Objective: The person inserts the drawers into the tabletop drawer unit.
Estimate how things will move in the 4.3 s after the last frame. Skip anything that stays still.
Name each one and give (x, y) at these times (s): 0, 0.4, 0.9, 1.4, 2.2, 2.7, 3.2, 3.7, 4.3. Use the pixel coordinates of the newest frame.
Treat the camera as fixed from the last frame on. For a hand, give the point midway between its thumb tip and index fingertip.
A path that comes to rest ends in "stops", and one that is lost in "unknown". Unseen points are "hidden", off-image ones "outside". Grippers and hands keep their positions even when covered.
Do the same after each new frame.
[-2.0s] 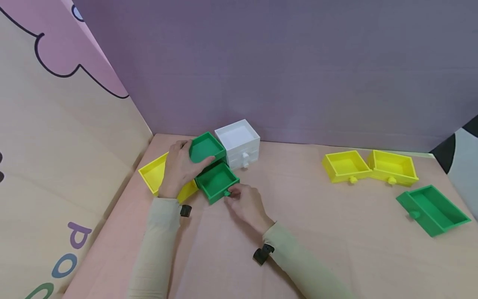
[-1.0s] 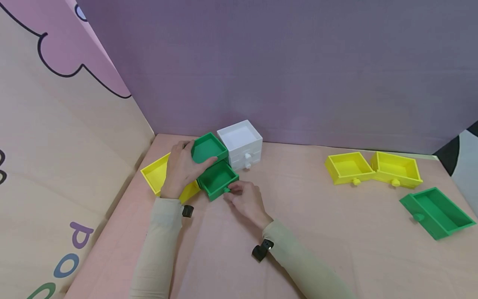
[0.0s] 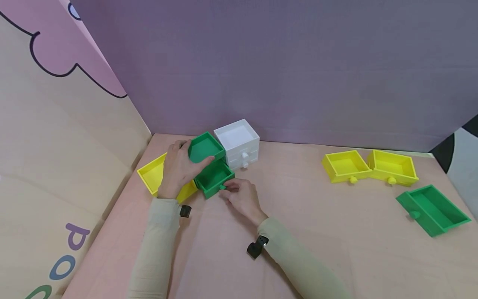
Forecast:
right hand: (231, 188) (229, 186) (228, 183) (226, 181) (224, 181) (239, 186) (267, 191) (294, 195) (353, 195)

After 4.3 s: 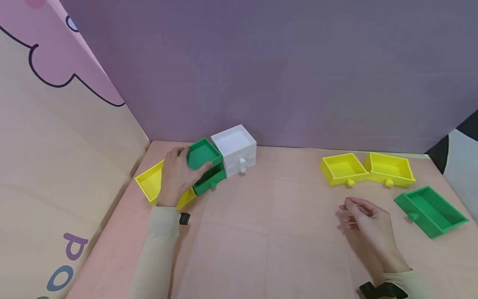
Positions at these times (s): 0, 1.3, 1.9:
right hand: (350, 197) (416, 206) (420, 206)

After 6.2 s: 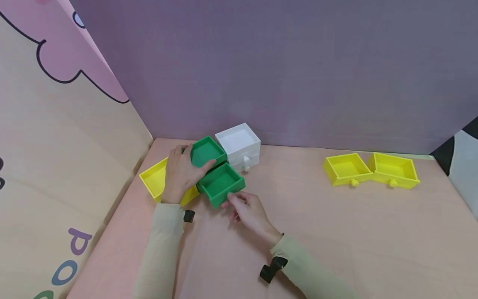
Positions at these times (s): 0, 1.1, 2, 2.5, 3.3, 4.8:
green drawer: (221, 184) (219, 179) (219, 179) (218, 179) (217, 178) (212, 173)
right hand: (236, 196) (233, 192) (237, 192) (235, 188) (233, 184) (226, 175)

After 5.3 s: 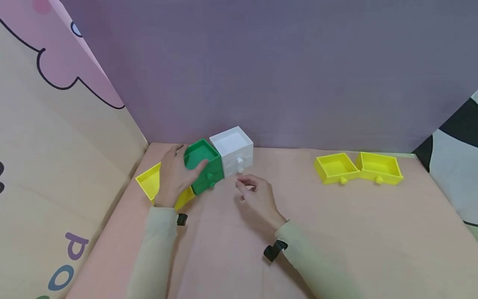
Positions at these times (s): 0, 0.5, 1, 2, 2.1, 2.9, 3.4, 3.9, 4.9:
yellow drawer: (337, 168) (337, 168) (337, 168) (337, 168) (337, 167) (324, 173) (302, 185) (271, 195) (215, 212)
left hand: (208, 153) (181, 170) (178, 172) stops
right hand: (246, 180) (302, 181) (344, 180) (347, 179) (347, 179) (334, 185) (313, 197) (286, 208) (234, 222)

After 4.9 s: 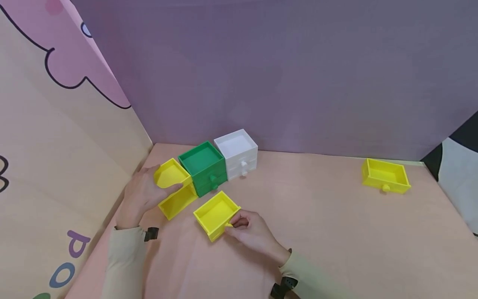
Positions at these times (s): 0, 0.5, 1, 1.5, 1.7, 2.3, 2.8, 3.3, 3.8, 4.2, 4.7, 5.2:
yellow drawer: (217, 215) (198, 216) (188, 213) (185, 211) (185, 212) (185, 210) (182, 208) (183, 207) (182, 205) (180, 205) stops
right hand: (236, 226) (218, 225) (209, 223) (205, 222) (206, 222) (206, 222) (203, 219) (205, 219) (203, 214) (201, 212) (197, 209) (195, 207)

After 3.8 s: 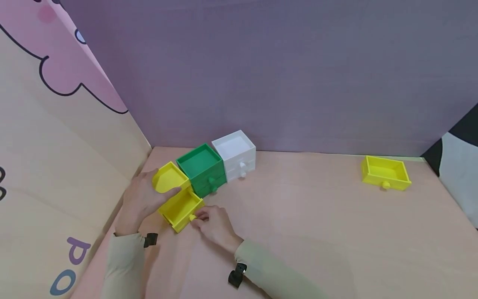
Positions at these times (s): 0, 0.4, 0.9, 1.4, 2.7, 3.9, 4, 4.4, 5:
yellow drawer: (386, 173) (386, 173) (386, 173) (386, 173) (386, 173) (386, 171) (385, 171) (386, 172) (376, 177)
right hand: (203, 217) (200, 215) (197, 212) (195, 209) (344, 181) (387, 182) (386, 181) (388, 181) (379, 187)

